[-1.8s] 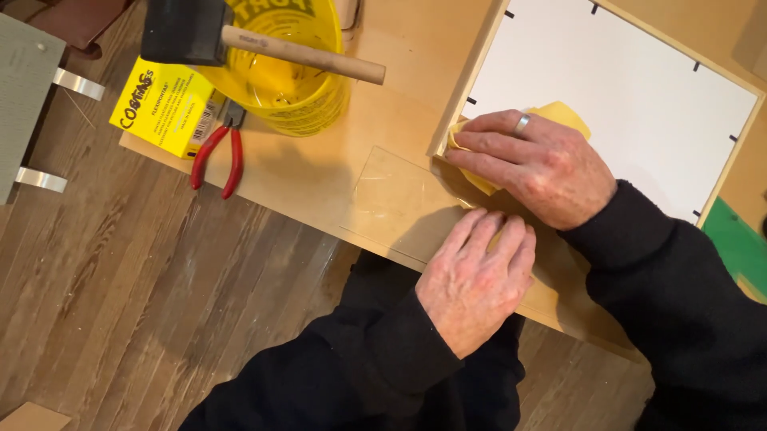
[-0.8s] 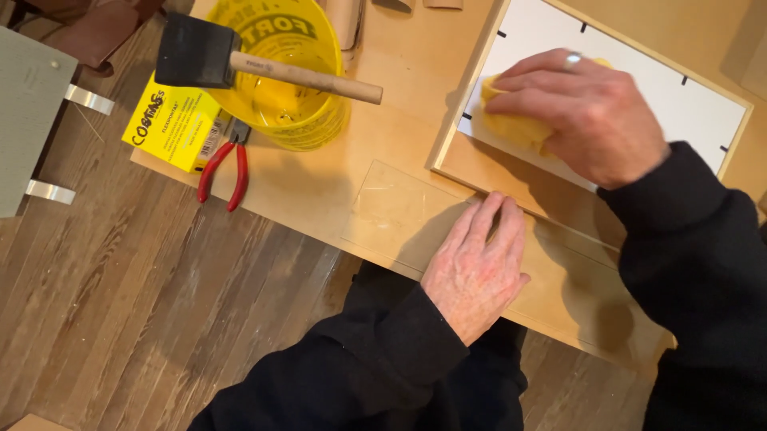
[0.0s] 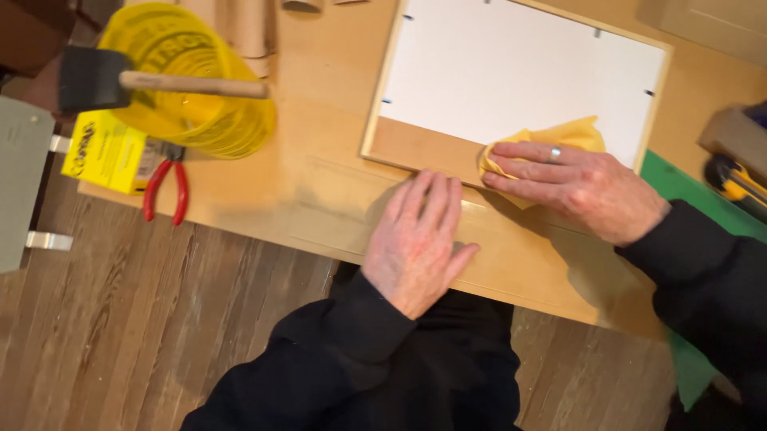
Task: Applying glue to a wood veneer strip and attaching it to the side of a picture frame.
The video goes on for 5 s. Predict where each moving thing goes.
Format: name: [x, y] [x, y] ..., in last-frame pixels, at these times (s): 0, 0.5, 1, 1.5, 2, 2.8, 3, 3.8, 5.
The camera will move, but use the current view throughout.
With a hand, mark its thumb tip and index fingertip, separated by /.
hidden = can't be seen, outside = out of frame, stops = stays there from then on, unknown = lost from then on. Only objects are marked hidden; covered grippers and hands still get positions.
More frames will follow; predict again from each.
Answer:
yellow cloth: [545, 150] [705, 200] [728, 196] [725, 224] [647, 244] [706, 287] [689, 315] [618, 224] [371, 160]
left hand: [480, 249]/[452, 178] [496, 246]/[476, 177] [500, 245]/[484, 178] [496, 242]/[475, 177] [424, 200]/[399, 154] [648, 335]/[629, 263] [674, 323]/[660, 285] [543, 267]/[504, 196] [493, 327]/[485, 285]
right hand: [536, 190]/[487, 173] [671, 234]/[632, 208] [675, 213]/[655, 198] [711, 233]/[678, 211] [665, 251]/[637, 215] [714, 276]/[736, 222] [678, 312]/[694, 278] [625, 232]/[623, 206] [389, 168]/[377, 140]

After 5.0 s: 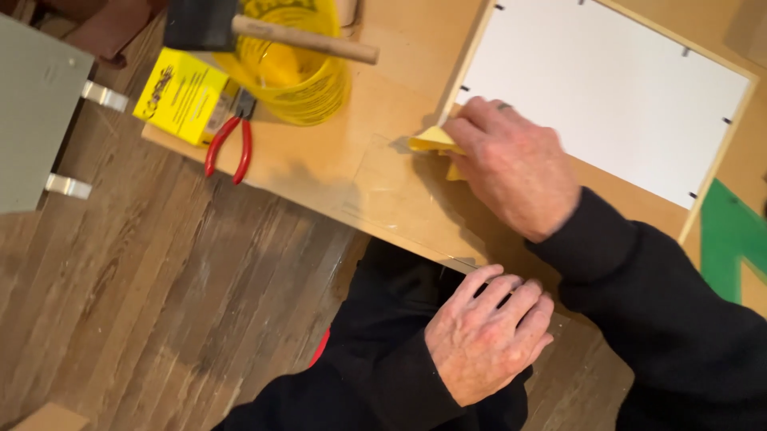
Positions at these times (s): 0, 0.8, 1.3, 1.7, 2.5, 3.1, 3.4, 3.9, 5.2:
yellow cloth: [441, 146] outside [642, 14] outside [642, 303] [573, 280] [575, 275] [607, 314] outside
wooden picture frame: [599, 105] [599, 105] [585, 97] [682, 65] outside [636, 97] [631, 100] [613, 93] [595, 126]
left hand: [541, 342]/[543, 297] [610, 282]/[578, 226] [608, 234]/[592, 213] [649, 252]/[634, 222] outside [691, 15]/outside [688, 9]/outside [705, 7]/outside outside
right hand: [457, 158]/[453, 127] outside [618, 21]/outside outside outside/[722, 229] [680, 250]/[600, 206] [676, 237]/[596, 203] [740, 291]/[654, 232] outside

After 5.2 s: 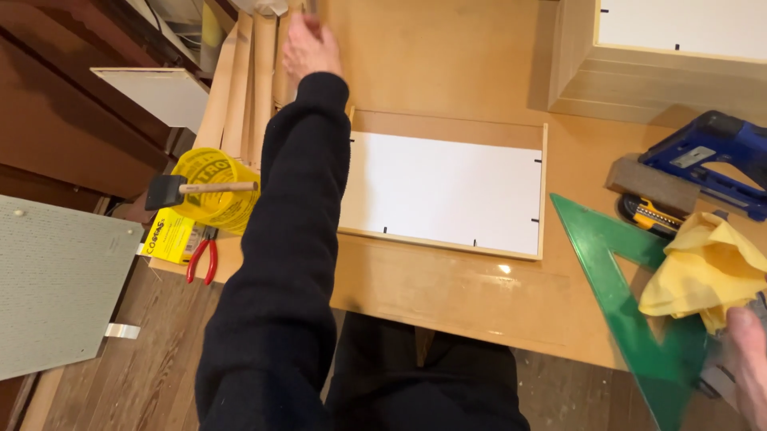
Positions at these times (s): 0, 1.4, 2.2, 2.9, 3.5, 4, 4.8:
yellow cloth: [705, 271] [687, 278] [687, 278] [687, 278] [687, 278] [687, 278] hidden
brown veneer strip: hidden [432, 230] [434, 226] [446, 226] [421, 281] [377, 291] [292, 327]
black foam brush with wooden handle: [197, 188] [197, 188] [197, 188] [197, 188] [197, 188] [197, 188] [206, 214]
left hand: [323, 28]/[313, 23] [383, 262]/[351, 214] [383, 260]/[357, 213] [358, 231]/[362, 211] [318, 269]/[332, 253] [287, 280]/[285, 257] [251, 256]/[168, 248]
right hand: [726, 306]/[752, 272] [525, 239]/[530, 211] [524, 240]/[546, 228] [523, 255]/[544, 229] [517, 306]/[522, 306] [508, 286]/[525, 271] [225, 213]/[233, 204]

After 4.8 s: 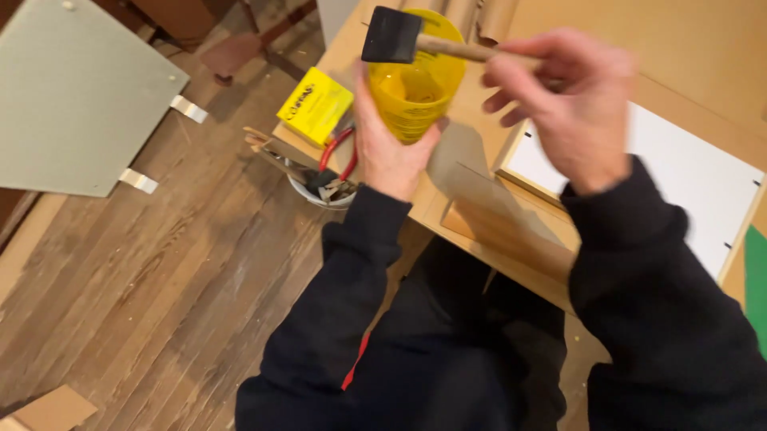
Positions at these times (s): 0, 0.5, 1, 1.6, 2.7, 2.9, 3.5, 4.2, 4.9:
brown veneer strip: [509, 237] [579, 247] [588, 259] [595, 249] [585, 248] [577, 243] [567, 242] [575, 252] [575, 250]
black foam brush with wooden handle: [449, 47] [725, 303] [701, 317] [696, 285] [675, 317] [670, 314] [572, 242] [647, 292] [644, 275]
left hand: [446, 126]/[360, 65] [476, 232]/[468, 195] [494, 244]/[497, 209] [496, 248]/[499, 215] [493, 242]/[488, 206] [497, 245]/[489, 208] [492, 242]/[494, 212] [498, 234]/[501, 218] [496, 233]/[503, 216]
right hand: [514, 62]/[514, 54] outside outside/[742, 348] outside/[739, 312] [742, 349]/[701, 345] [738, 342]/[698, 340] [611, 239]/[614, 239] [682, 293]/[690, 305] [694, 299]/[703, 298]

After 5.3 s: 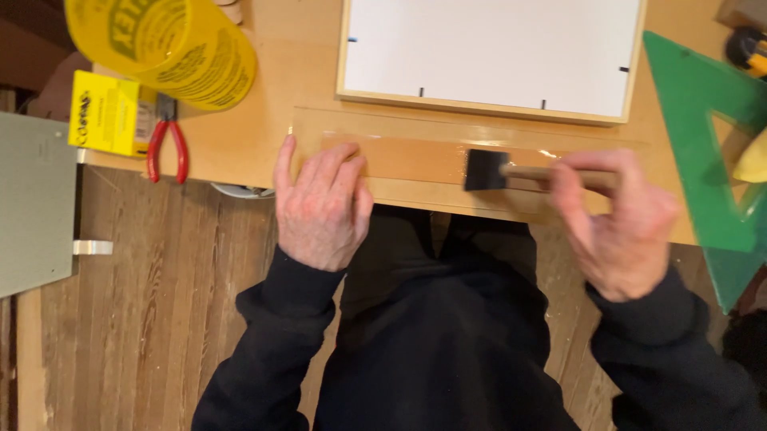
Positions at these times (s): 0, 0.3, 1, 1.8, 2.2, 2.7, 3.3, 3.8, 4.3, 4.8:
brown veneer strip: [443, 163] [462, 168] [469, 166] [442, 174] [419, 175] [435, 176] [439, 173] [433, 177] [424, 174] [422, 137]
black foam brush with wooden handle: [530, 175] [646, 196] [693, 188] [511, 171] [409, 162] [263, 164] [322, 164] [353, 175] [74, 29] [52, 32]
left hand: [358, 176]/[359, 157] [365, 170]/[366, 159] [376, 171]/[374, 159] [469, 230]/[454, 201] [498, 236]/[465, 193] [493, 232]/[487, 219] [495, 225]/[485, 194] [501, 235]/[475, 192] [491, 234]/[472, 195] [498, 203]/[492, 207]
right hand: [548, 167]/[568, 166] [696, 185]/[711, 192] [760, 165]/[760, 182] unknown

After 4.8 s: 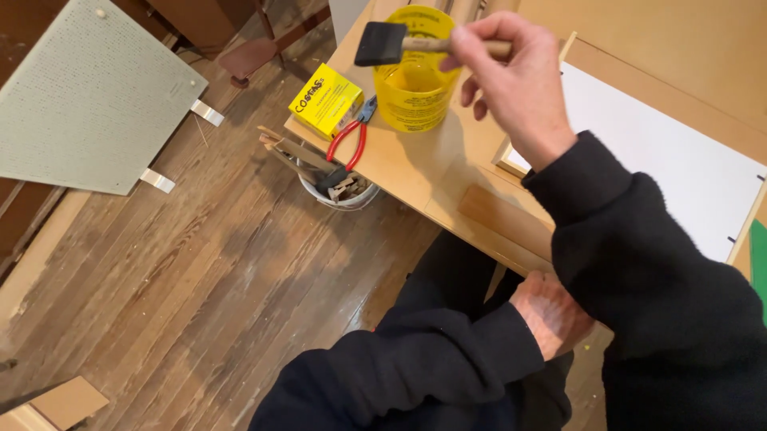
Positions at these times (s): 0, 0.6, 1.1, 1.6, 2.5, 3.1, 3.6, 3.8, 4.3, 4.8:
brown veneer strip: [533, 232] [613, 266] [684, 298] outside [721, 290] [641, 247] [633, 248] stops
black foam brush with wooden handle: [425, 44] [496, 59] stops
left hand: [579, 314]/[569, 316] [624, 297]/[648, 269] [683, 321]/[740, 281] [625, 318]/[615, 181] [556, 242]/[587, 177] [571, 190]/[592, 146] [563, 189]/[582, 149] stops
right hand: [467, 34]/[461, 44] outside outside outside outside [749, 326]/[745, 323] [738, 325]/[726, 321] [739, 324]/[727, 317] [735, 326]/[727, 316] [728, 330]/[727, 317]

